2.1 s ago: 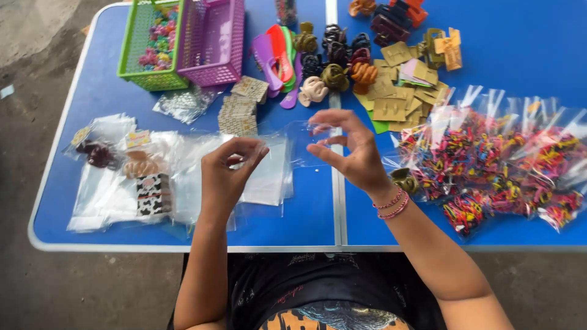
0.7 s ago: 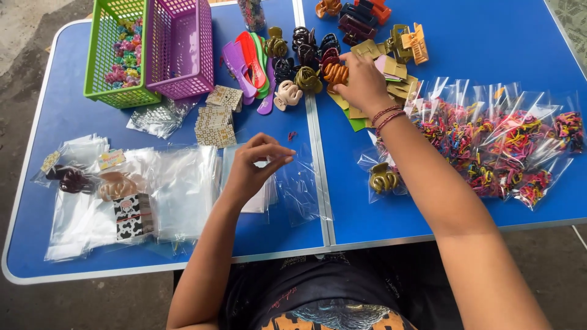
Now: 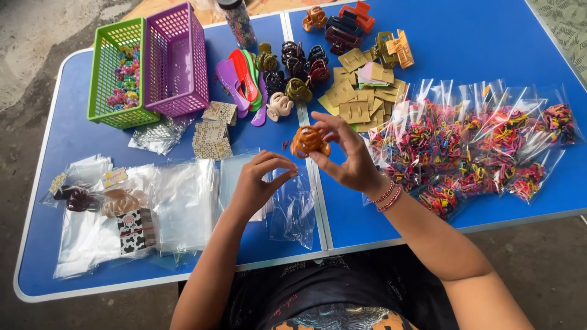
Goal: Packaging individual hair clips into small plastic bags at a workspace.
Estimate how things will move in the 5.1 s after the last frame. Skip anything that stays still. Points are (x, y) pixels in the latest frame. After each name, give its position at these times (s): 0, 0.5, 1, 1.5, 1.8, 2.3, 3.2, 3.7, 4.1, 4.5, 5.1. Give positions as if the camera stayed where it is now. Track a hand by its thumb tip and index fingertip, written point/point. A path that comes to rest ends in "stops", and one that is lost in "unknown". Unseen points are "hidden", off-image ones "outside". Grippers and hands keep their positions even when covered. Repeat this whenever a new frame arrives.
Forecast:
orange hair claw clip: (309, 142) (310, 149) (304, 156) (302, 156) (305, 156) (308, 153) (307, 155) (306, 166) (306, 170) (306, 168) (301, 166)
small clear plastic bag: (293, 206) (296, 211) (296, 218) (292, 213) (295, 213) (299, 212) (293, 218) (299, 214) (303, 217) (308, 213) (285, 213)
left hand: (295, 173)/(298, 169) (301, 180)/(303, 177) (303, 182)/(304, 177) (301, 181)/(299, 177) (299, 181)/(299, 177) (302, 182)/(301, 177) (302, 181)/(299, 176) (303, 186)/(296, 177) (303, 192)/(296, 183) (294, 183)/(296, 177) (288, 173)/(290, 171)
right hand: (312, 155)/(315, 114) (319, 156)/(307, 128) (314, 160)/(302, 132) (310, 165)/(302, 146) (314, 164)/(306, 146) (320, 159)/(310, 131) (317, 156)/(302, 137) (311, 169)/(294, 153) (309, 174)/(294, 158) (310, 173)/(294, 157) (301, 182)/(290, 158)

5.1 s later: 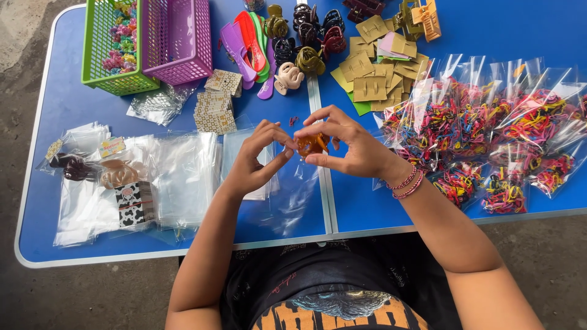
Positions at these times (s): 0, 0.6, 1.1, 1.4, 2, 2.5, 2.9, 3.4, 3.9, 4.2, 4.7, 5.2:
orange hair claw clip: (311, 145) (308, 158) (307, 161) (302, 162) (310, 140) (298, 146) (294, 144) (297, 154) (294, 173) (286, 180) stops
small clear plastic bag: (291, 194) (285, 200) (285, 202) (286, 197) (293, 171) (295, 176) (294, 173) (295, 179) stops
left hand: (295, 151)/(298, 149) (295, 149)/(297, 145) (295, 149)/(298, 147) (297, 150)/(298, 148) (273, 129)/(278, 109) (310, 166)/(304, 140) (310, 164)/(301, 130) (311, 174)/(306, 126) (309, 172)/(308, 128) (309, 169)/(307, 129) (300, 162)/(303, 144) (297, 156)/(302, 133)
right hand: (310, 162)/(298, 135) (310, 164)/(298, 138) (311, 166)/(310, 143) (309, 173)/(300, 151) (314, 145)/(312, 121) (304, 149)/(303, 136) (303, 154)/(302, 143) (304, 162)/(305, 151) (303, 169)/(304, 164) (300, 187)/(302, 174) (302, 174)/(298, 172) (306, 172)/(295, 168)

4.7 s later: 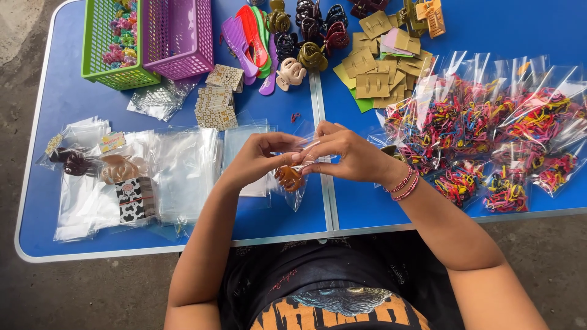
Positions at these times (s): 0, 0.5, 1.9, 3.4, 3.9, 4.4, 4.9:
orange hair claw clip: (289, 177) (291, 181) (297, 164) (300, 159) (307, 158) stops
small clear plastic bag: (293, 174) (294, 175) (299, 149) (301, 146) (305, 147) (313, 146) (309, 140)
left hand: (303, 159)/(306, 141) (300, 152)/(305, 129) (309, 169)/(310, 129) (292, 131)/(305, 122) (290, 131)/(301, 127) (305, 148)/(309, 126) (315, 157)/(314, 133)
right hand: (305, 171)/(301, 169) (309, 169)/(298, 165) (323, 131)/(322, 125) (315, 136)/(312, 125) (320, 130)/(316, 125) (323, 127)/(320, 123) (323, 133)/(319, 108)

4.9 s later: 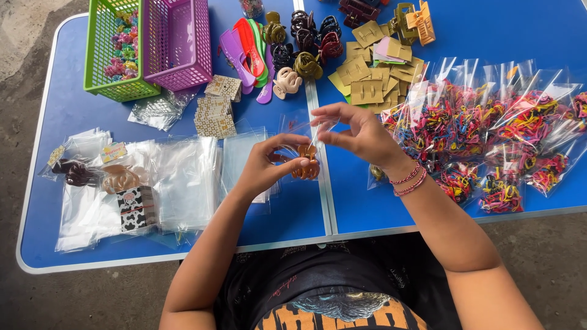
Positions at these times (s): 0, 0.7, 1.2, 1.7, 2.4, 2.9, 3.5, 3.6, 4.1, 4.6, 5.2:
orange hair claw clip: (306, 164) (311, 154) (307, 147) (362, 113) (359, 124) stops
small clear plastic bag: (305, 145) (309, 133) (310, 127) (368, 100) (362, 97) stops
small clear plastic bag: hidden hidden hidden hidden hidden hidden hidden hidden hidden (190, 177) (293, 141)
left hand: (311, 161)/(309, 138) (315, 171)/(311, 139) (308, 166)/(302, 132) (284, 133)/(284, 124) (271, 125)/(271, 121) (248, 151)/(232, 126) (188, 137)/(191, 115) (187, 153)/(173, 128) (180, 162)/(164, 139) (174, 155)/(172, 148) (274, 139)/(267, 132)
right hand: (318, 137)/(313, 114) (321, 125)/(317, 113) (319, 126)/(318, 113) (372, 87)/(387, 55) (370, 85)/(381, 57) (323, 131)/(320, 128) (326, 143)/(324, 135) (325, 145)/(323, 136) (324, 138)/(319, 137) (324, 137)/(321, 135) (313, 187)/(297, 122)

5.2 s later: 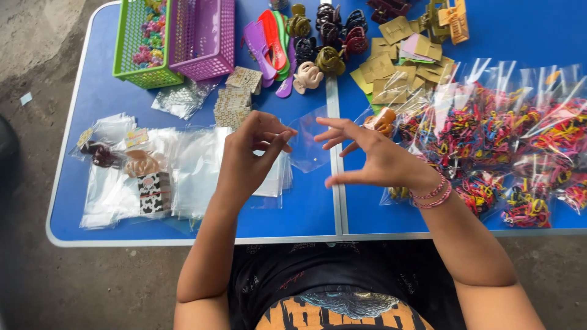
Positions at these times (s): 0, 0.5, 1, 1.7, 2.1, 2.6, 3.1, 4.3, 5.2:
cream rose hair claw clip: (308, 77) (308, 77) (308, 77) (299, 83) (350, 106) (367, 118) (353, 118) (350, 121) (346, 127)
small clear plastic bag: (309, 140) (324, 166) (308, 183) (310, 172) (310, 172) (311, 175) (311, 177) (310, 183) (312, 186)
left hand: (290, 137)/(283, 130) (279, 180)/(284, 146) (328, 164)/(331, 141) (320, 151)/(312, 139) (324, 154)/(320, 128) (324, 153)/(321, 129) (324, 153)/(321, 128) (325, 159)/(323, 127) (326, 164)/(326, 141)
right hand: (326, 188)/(315, 121) (342, 144)/(339, 109) (332, 154)/(327, 129) (294, 75)/(302, 78) (366, 92)/(356, 97) (381, 94)/(352, 96) (343, 138)/(347, 97) (340, 143)/(345, 103) (340, 149)/(341, 109)

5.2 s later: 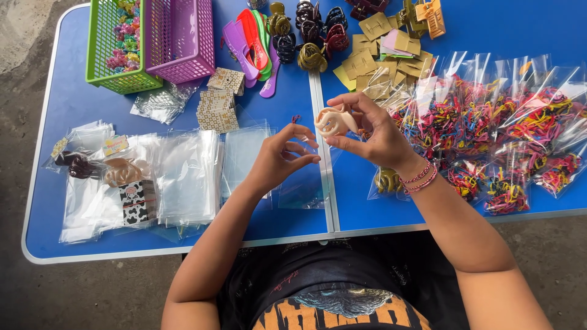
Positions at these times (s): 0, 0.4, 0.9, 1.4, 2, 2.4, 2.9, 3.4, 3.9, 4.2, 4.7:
cream rose hair claw clip: (335, 123) (328, 129) (327, 126) (321, 132) (319, 128) (316, 128) (316, 133) (321, 142) (315, 139) (311, 142) (311, 151)
small clear plastic bag: (304, 183) (304, 183) (306, 181) (305, 178) (309, 172) (307, 169) (301, 173) stops
left hand: (317, 160)/(316, 138) (318, 160)/(312, 146) (320, 160)/(312, 154) (317, 152)/(309, 150) (316, 151)/(307, 148) (315, 149)/(304, 146) (311, 147)/(302, 143) (316, 155)/(306, 146) (316, 154)/(304, 126) (312, 151)/(299, 122) (317, 157)/(306, 131)
right hand: (330, 145)/(329, 105) (325, 152)/(322, 109) (323, 146)/(323, 111) (321, 145)/(317, 118) (324, 142)/(317, 117) (322, 142)/(314, 116) (322, 144)/(312, 123) (328, 152)/(315, 135) (321, 155)/(314, 120) (317, 153)/(314, 137) (317, 168)/(317, 148)

